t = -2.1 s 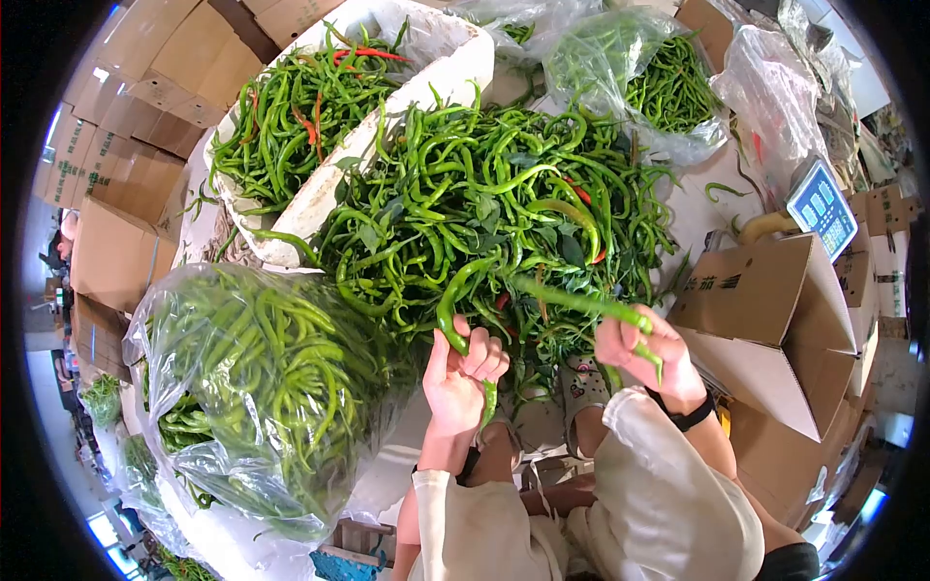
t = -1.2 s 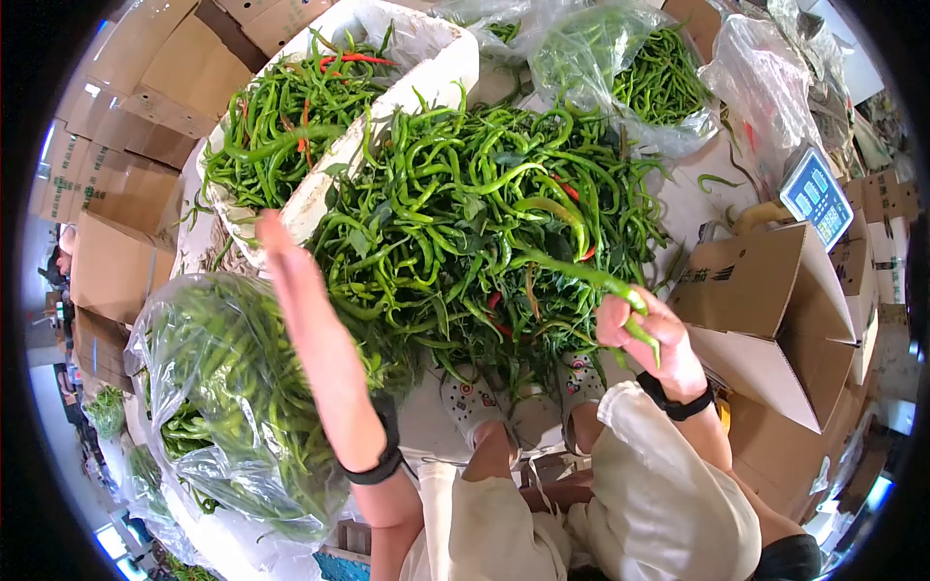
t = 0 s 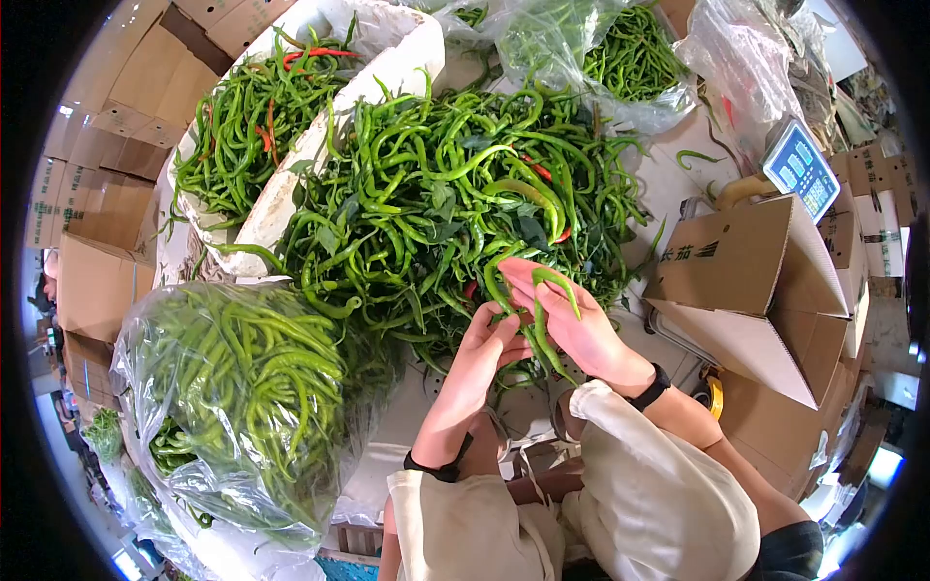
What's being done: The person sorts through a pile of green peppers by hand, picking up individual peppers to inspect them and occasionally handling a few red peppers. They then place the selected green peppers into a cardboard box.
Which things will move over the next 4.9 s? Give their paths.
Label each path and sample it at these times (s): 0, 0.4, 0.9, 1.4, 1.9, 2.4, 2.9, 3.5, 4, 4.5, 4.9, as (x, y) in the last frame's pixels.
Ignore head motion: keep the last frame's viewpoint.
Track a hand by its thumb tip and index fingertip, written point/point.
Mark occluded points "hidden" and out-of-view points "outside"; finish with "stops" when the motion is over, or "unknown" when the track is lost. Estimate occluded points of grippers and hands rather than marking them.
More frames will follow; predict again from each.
pair of slender green peppers: (538, 317) (513, 336) hidden hidden hidden hidden hidden hidden hidden hidden hidden
long curved green pepper: hidden hidden hidden hidden (431, 376) (421, 336) (427, 326) (433, 341) (442, 328) (185, 194) hidden
long green pepper: hidden hidden hidden hidden hidden (448, 411) (514, 297) (517, 316) (467, 337) hidden hidden
left hand: (512, 317)/(519, 307) (506, 334)/(506, 328) (406, 348)/(407, 339) (416, 338)/(418, 347) (419, 373)/(419, 365) (430, 386)/(434, 375) (402, 348)/(442, 362) (413, 343)/(459, 346) (465, 350)/(488, 352) (256, 257)/(269, 226) (424, 321)/(422, 310)
right hand: (541, 286)/(516, 261) (538, 314)/(519, 287) (516, 339)/(499, 331) (514, 344)/(497, 341) (514, 344)/(498, 338) (489, 408)/(464, 383) (535, 319)/(508, 311) (532, 319)/(511, 304) (502, 360)/(492, 347) (554, 302)/(540, 298) (460, 301)/(466, 298)

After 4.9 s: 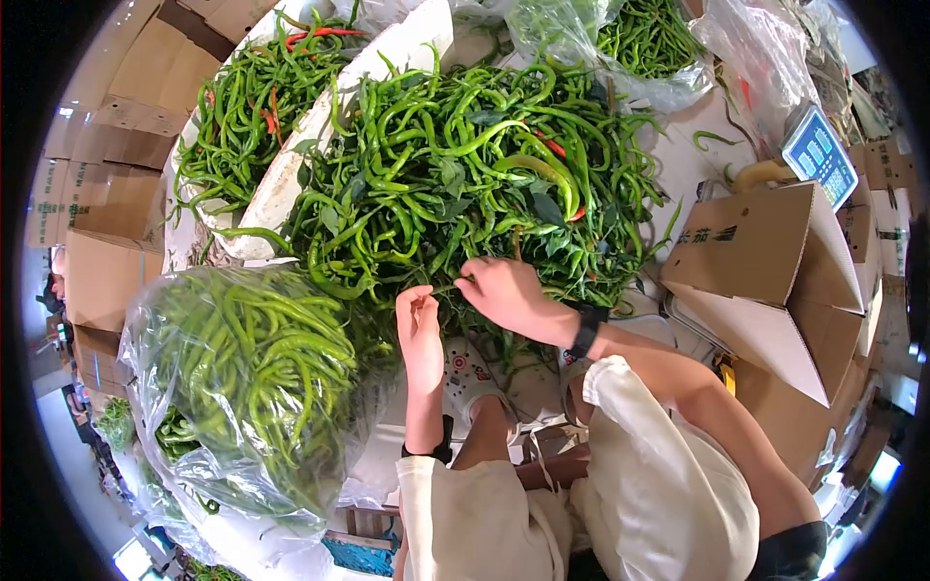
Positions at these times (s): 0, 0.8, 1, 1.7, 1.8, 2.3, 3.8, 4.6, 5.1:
small bunch of green peppers: hidden hidden hidden (489, 218) (497, 217) (498, 261) (507, 293) hidden hidden
thin green pepper: hidden hidden hidden hidden hidden hidden hidden (482, 175) (498, 198)
left hand: (432, 302)/(430, 290) (399, 180)/(386, 161) (403, 195)/(393, 171) (455, 232)/(440, 202) (458, 241)/(442, 209) (484, 269)/(494, 266) (499, 322)/(511, 300) (465, 307)/(482, 304) (467, 308)/(483, 306)
right hand: (470, 281)/(476, 278) (484, 186)/(496, 179) (491, 144)/(500, 143) (523, 235)/(520, 211) (535, 230)/(533, 207) (541, 306)/(523, 300) (513, 308)/(525, 310) (454, 137)/(476, 140) (482, 166)/(502, 162)

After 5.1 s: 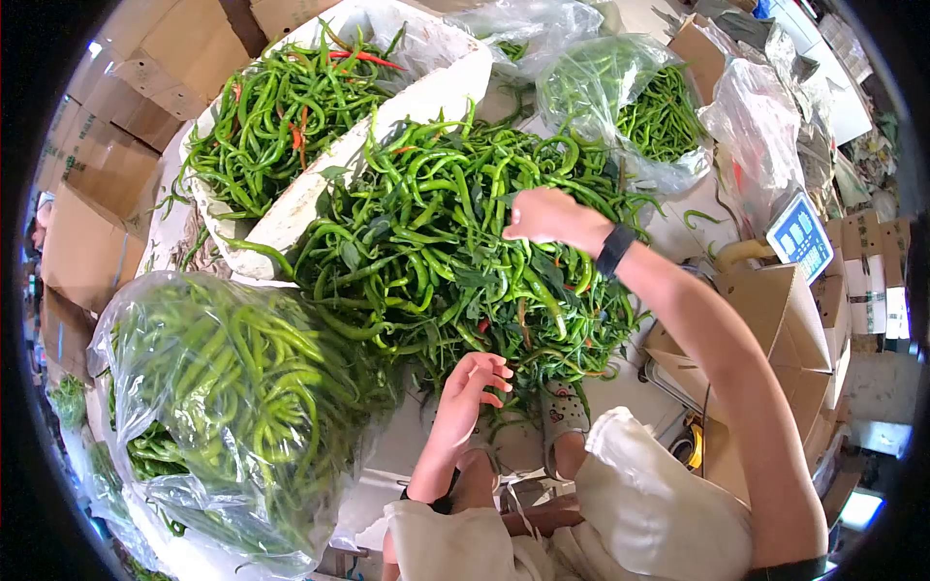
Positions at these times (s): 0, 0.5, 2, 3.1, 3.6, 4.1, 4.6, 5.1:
thin green pepper: (520, 261) (531, 245) hidden hidden hidden hidden hidden hidden
long green pepper: hidden hidden hidden (526, 262) (419, 179) hidden hidden hidden
long green pepper: hidden hidden hidden hidden hidden hidden (500, 250) (484, 340)
left hand: (488, 363)/(502, 363) (486, 365)/(500, 364) (509, 375)/(518, 370) (492, 354)/(504, 349) (500, 354)/(511, 349) (496, 356)/(508, 353) (487, 356)/(499, 344) (485, 346)/(488, 320)
right hand: (511, 229)/(528, 229) (562, 239)/(567, 230) (434, 96)/(425, 83) (536, 332)/(534, 329) (469, 212)/(449, 203) (467, 205)/(487, 199) (556, 270)/(549, 294) (541, 353)/(533, 376)

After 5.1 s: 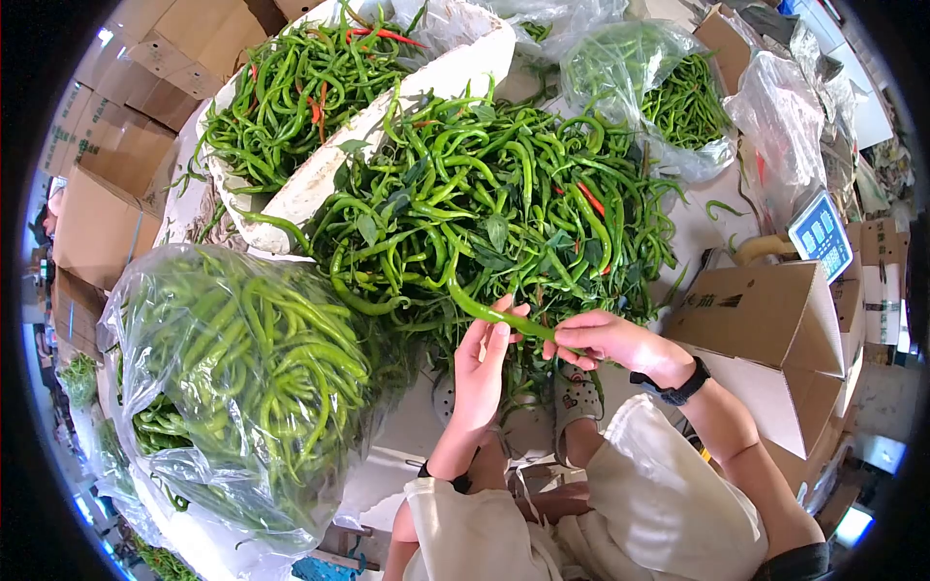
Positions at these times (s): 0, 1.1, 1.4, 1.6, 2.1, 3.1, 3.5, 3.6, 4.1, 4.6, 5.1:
thick wavy green pepper: hidden hidden hidden hidden (485, 311) (510, 314) (480, 323) (477, 321) (492, 321) hidden hidden
arched light green pepper: hidden hidden (532, 139) (553, 189) (547, 356) (626, 305) (617, 285) (612, 288) (608, 291) (636, 279) (562, 379)
left hand: (502, 323)/(507, 298) (491, 326)/(513, 316) (479, 328)/(501, 319) (483, 328)/(505, 318) (491, 325)/(508, 303) (485, 337)/(511, 348) (487, 336)/(487, 359) (491, 338)/(484, 356) (499, 334)/(499, 353) (396, 218)/(371, 187) (574, 376)/(565, 376)
right hand: (560, 333)/(550, 358) (529, 167)/(542, 165) (558, 158)/(567, 158) (584, 222)/(593, 219) (555, 373)/(533, 383) (630, 331)/(610, 342) (625, 339)/(615, 339) (626, 342)/(615, 342) (624, 340)/(613, 343) (659, 322)/(634, 327) (585, 384)/(573, 392)

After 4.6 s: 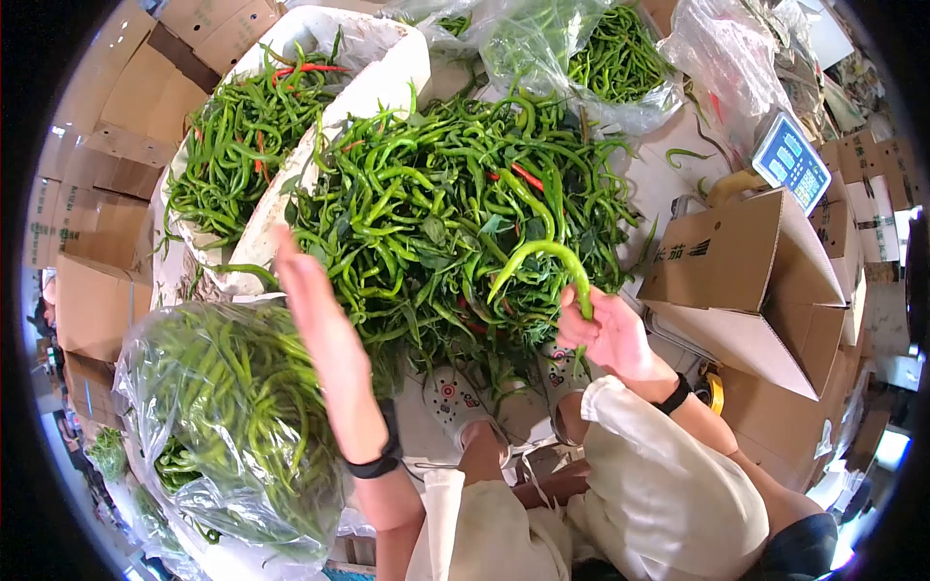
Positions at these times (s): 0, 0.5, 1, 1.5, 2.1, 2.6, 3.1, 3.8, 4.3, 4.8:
arched light green pepper: (559, 251) (510, 364) (480, 330) (423, 323) (413, 317) (402, 321) (413, 322) (408, 323) (407, 325) (379, 332)
long curved green pepper: hidden (526, 195) (522, 188) (600, 225) (556, 313) hidden hidden hidden hidden hidden
curved green pepper: hidden hidden hidden hidden hidden hidden hidden (509, 247) (473, 261) hidden
left hand: (298, 254)/(287, 229) (519, 359)/(515, 360) (479, 363)/(488, 361) (439, 354)/(450, 359) (433, 337)/(438, 345) (424, 333)/(434, 340) (437, 330)/(443, 335) (433, 334)/(441, 338) (430, 335)/(434, 340) (403, 339)/(411, 344)
right hand: (595, 290)/(568, 300) (532, 366)/(527, 374) (537, 205)/(545, 195) (606, 216)/(617, 198) (560, 334)/(580, 325) (548, 242)/(555, 232) (487, 272)/(505, 264) (528, 278)/(549, 274) (507, 293)/(523, 278) (486, 109)/(486, 115)

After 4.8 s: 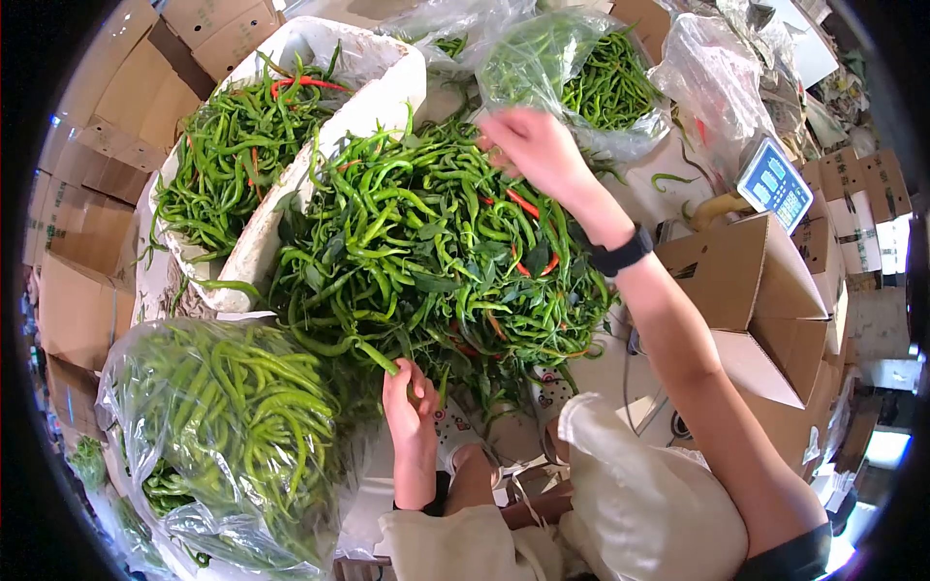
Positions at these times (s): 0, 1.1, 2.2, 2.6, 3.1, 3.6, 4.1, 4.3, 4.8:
arched light green pepper: (378, 356) (422, 346) (403, 352) (391, 355) (400, 354) (401, 353) (401, 355) (410, 356) (418, 363)
pair of long green peppers: hidden (514, 292) (472, 303) hidden hidden hidden hidden hidden hidden
curled green pepper with leaf: hidden hidden hidden hidden hidden (548, 178) (590, 151) (564, 145) (541, 190)
long curved red pepper: (523, 203) (523, 203) (523, 203) (523, 203) (523, 203) (543, 227) (519, 300) (501, 314) (448, 356)
left hand: (402, 363)/(410, 368) (452, 360)/(459, 360) (434, 363)/(438, 361) (425, 369)/(428, 366) (432, 363)/(436, 363) (432, 364)/(436, 362) (432, 367)/(434, 365) (456, 371)/(443, 355) (462, 382)/(452, 367)
right hand: (494, 137)/(491, 141) (543, 306)/(536, 337) (479, 314)/(462, 310) (466, 150)/(454, 155) (514, 242)/(528, 227) (552, 208)/(551, 197) (584, 217)/(577, 192) (573, 212)/(561, 188) (524, 259)/(522, 236)

